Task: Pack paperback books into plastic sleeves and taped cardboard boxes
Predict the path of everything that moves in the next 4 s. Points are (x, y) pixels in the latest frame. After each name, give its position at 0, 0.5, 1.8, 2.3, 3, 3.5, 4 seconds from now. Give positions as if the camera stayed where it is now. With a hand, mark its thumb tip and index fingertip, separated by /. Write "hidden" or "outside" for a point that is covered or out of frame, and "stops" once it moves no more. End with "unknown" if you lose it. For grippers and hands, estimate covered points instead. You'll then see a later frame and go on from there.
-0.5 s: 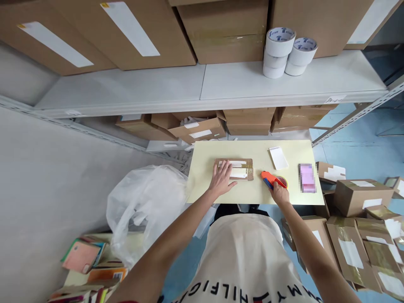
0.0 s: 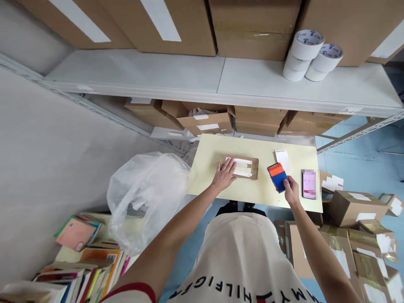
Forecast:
small flat cardboard box with white labels: (240, 167) (237, 174) (227, 174) (236, 174) stops
orange and blue tape dispenser: (278, 177) (243, 169) (240, 169) (258, 174) (257, 174) (272, 175) (267, 176)
left hand: (235, 177)/(236, 163) (237, 182)/(235, 166) (218, 162)/(221, 165) (218, 166)/(220, 169) (233, 189)/(236, 158) (231, 181)/(233, 161) (258, 185)/(260, 166)
right hand: (283, 178)/(282, 182) (250, 157)/(259, 167) (247, 163)/(260, 171) (261, 169)/(270, 175) (260, 169)/(269, 177) (271, 174)/(279, 178) (267, 175)/(272, 178)

